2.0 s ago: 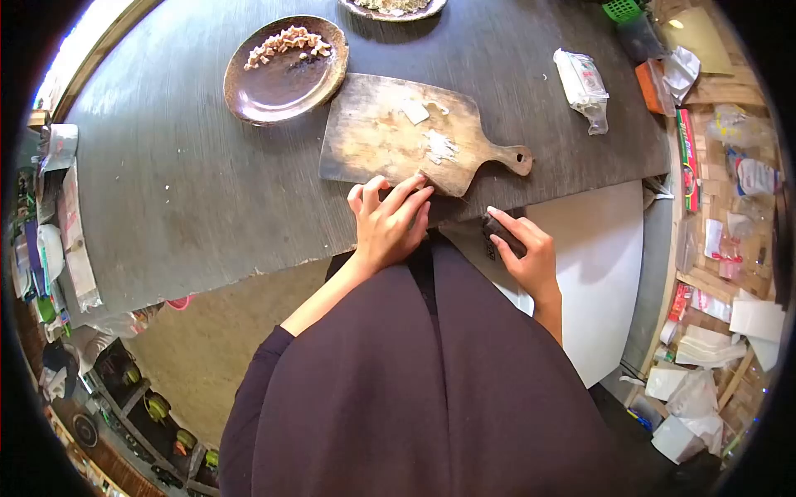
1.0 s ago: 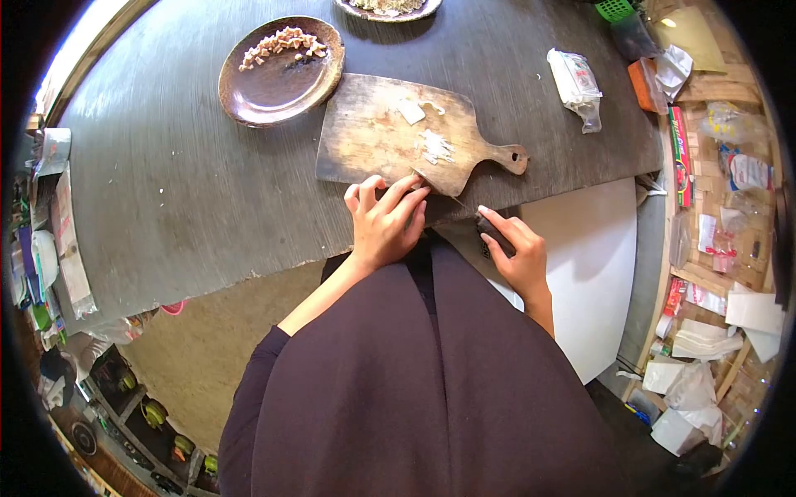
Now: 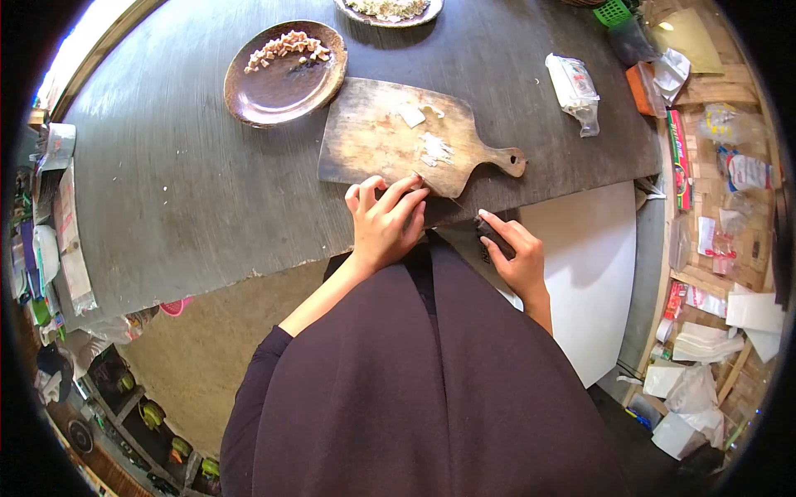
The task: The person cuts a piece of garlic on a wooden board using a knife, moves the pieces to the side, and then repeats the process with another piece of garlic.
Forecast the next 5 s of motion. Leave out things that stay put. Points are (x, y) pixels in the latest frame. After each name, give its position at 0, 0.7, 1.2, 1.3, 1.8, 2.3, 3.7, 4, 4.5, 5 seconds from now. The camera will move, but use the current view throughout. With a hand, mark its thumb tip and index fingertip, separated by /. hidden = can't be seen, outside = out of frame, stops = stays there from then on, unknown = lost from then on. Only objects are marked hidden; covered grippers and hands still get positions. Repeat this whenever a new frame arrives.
left hand: (418, 207)/(422, 191) (415, 204)/(421, 190) (413, 206)/(420, 192) (413, 205)/(420, 191) (415, 206)/(420, 193) (417, 207)/(419, 194) (416, 208)/(418, 197) (416, 206)/(419, 196) (411, 192)/(418, 183) (406, 214)/(414, 194)

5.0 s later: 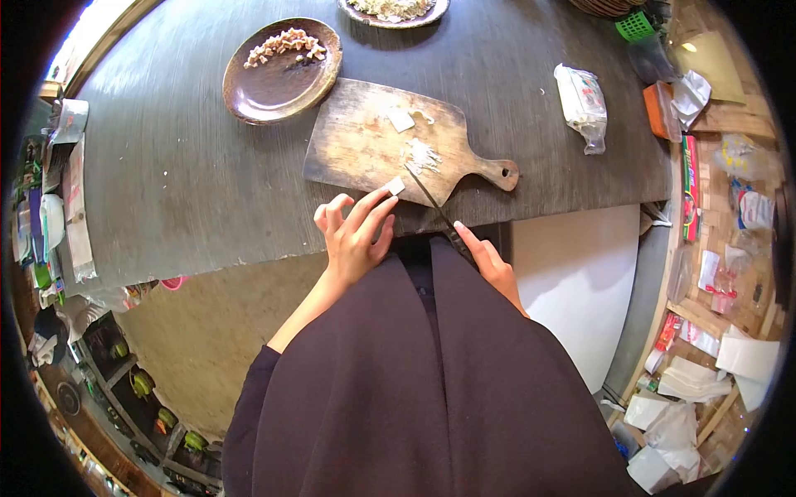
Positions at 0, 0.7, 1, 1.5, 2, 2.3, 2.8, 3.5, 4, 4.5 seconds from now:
black-handled kitchen knife: (444, 216) (439, 217) (439, 223) (436, 223) (440, 226) (436, 223) (433, 224) (438, 222) (434, 224) (427, 217)
right hand: (458, 262)/(458, 224) (459, 265)/(450, 225) (457, 270)/(448, 230) (450, 272)/(441, 232) (456, 271)/(445, 235) (452, 268)/(440, 234) (448, 271)/(438, 234) (454, 263)/(440, 234) (449, 270)/(438, 236) (440, 263)/(430, 225)

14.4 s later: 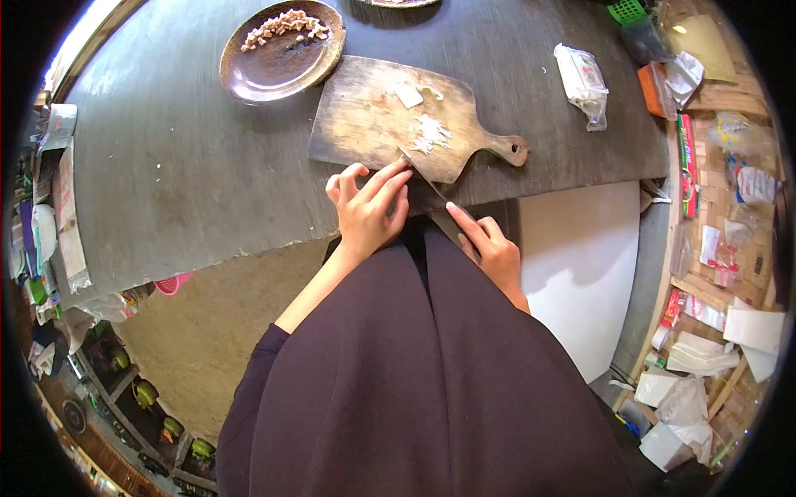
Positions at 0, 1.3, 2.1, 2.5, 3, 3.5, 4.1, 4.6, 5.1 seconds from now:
black-handled kitchen knife: (442, 196) (447, 198) (449, 199) (449, 199) (448, 196) (450, 200) (449, 195) (462, 191) (456, 194)
right hand: (459, 237)/(449, 205) (470, 238)/(456, 208) (472, 236)/(459, 207) (472, 234)/(458, 206) (473, 232)/(457, 205) (474, 235)/(461, 206) (473, 228)/(459, 202) (482, 223)/(473, 196) (479, 231)/(471, 201)

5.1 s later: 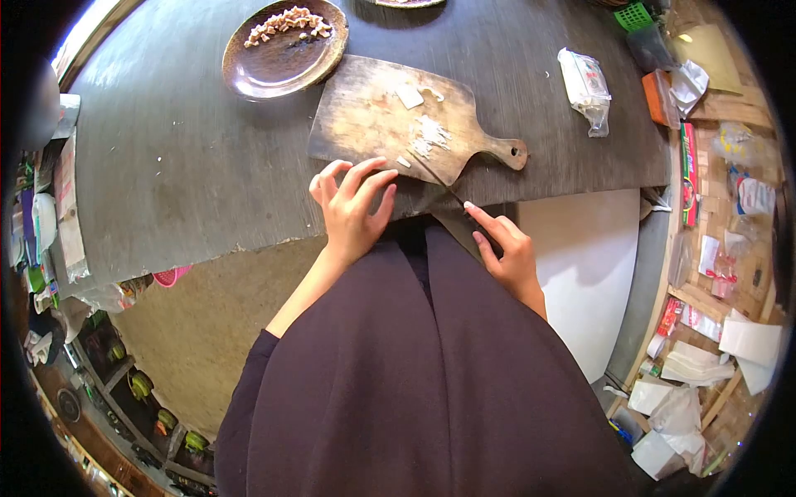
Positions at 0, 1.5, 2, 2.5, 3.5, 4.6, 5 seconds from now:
black-handled kitchen knife: (454, 196) (448, 195) (453, 187) (451, 197) (444, 193) (499, 141) (504, 133)
left hand: (386, 189)/(392, 176) (391, 191)/(396, 161) (382, 206)/(396, 164) (394, 200)/(399, 159) (392, 199)/(400, 163) (406, 106)/(400, 81) (407, 102)/(397, 86)
right hand: (476, 234)/(469, 204) (471, 229)/(459, 202) (490, 218)/(469, 189) (471, 234)/(464, 204) (467, 226)/(457, 200) (525, 182)/(521, 154) (530, 167)/(525, 138)

